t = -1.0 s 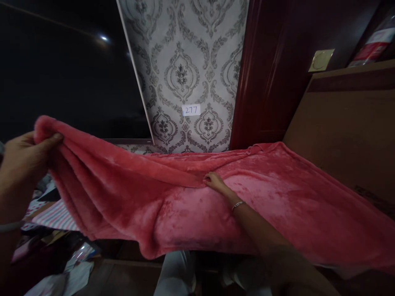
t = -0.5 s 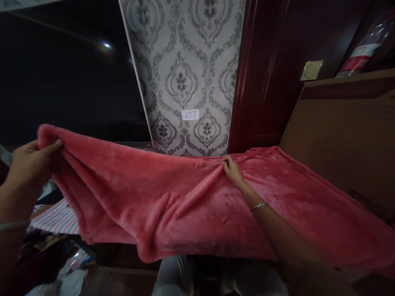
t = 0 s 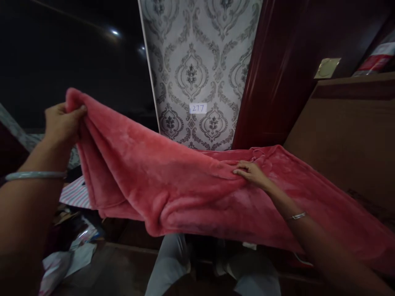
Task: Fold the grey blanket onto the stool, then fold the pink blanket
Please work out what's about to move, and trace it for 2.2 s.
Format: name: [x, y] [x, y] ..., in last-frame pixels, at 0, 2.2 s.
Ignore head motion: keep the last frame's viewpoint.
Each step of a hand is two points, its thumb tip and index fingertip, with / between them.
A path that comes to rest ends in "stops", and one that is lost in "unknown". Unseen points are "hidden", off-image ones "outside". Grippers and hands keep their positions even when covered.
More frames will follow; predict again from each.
left hand: [88, 101]/[82, 111] [205, 163]/[206, 155]
right hand: [231, 172]/[233, 175] [218, 159]/[226, 163]

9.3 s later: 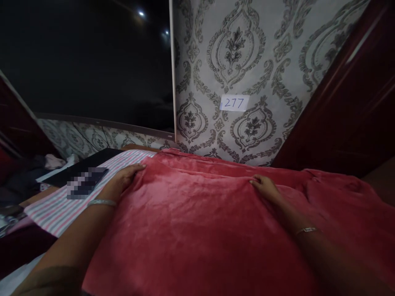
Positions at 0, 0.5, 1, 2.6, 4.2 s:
pink fleece blanket: [241, 226] [237, 224] [238, 226] [226, 222] [225, 231]
right hand: [250, 180]/[250, 183] [245, 182]/[243, 179] [267, 170]/[264, 170] [250, 237]/[238, 214] outside/[353, 281]

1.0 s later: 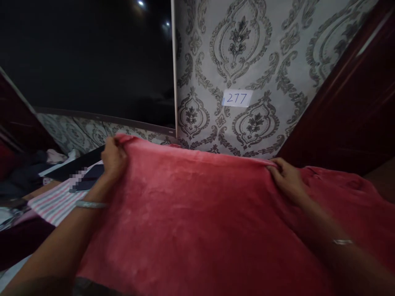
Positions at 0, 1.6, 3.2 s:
pink fleece blanket: [238, 222] [226, 217] [226, 226]
left hand: [114, 142]/[110, 136] [128, 178]/[127, 176] outside/[250, 276]
right hand: [267, 167]/[265, 167] [249, 232]/[238, 210] outside/[349, 275]

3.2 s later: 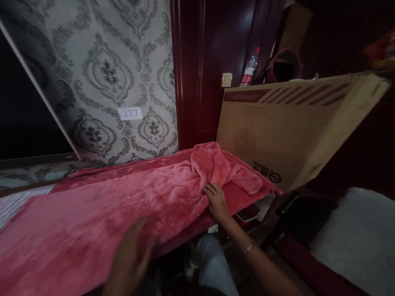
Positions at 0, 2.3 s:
pink fleece blanket: [133, 206] [143, 209]
left hand: [150, 238]/[147, 219] [95, 225]/[102, 213]
right hand: [212, 203]/[201, 190] [217, 156]/[216, 158]

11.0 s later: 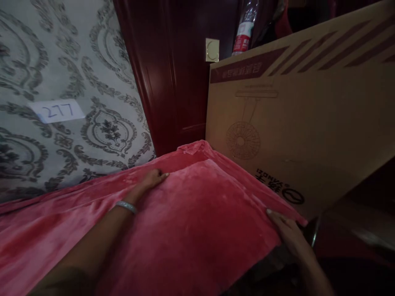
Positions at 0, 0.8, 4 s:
pink fleece blanket: [154, 226] [177, 211] [89, 274]
left hand: [167, 174]/[163, 178] [206, 164]/[201, 162] [126, 206]/[128, 194]
right hand: [266, 210]/[262, 214] [265, 209]/[265, 221] [267, 221]/[268, 213]

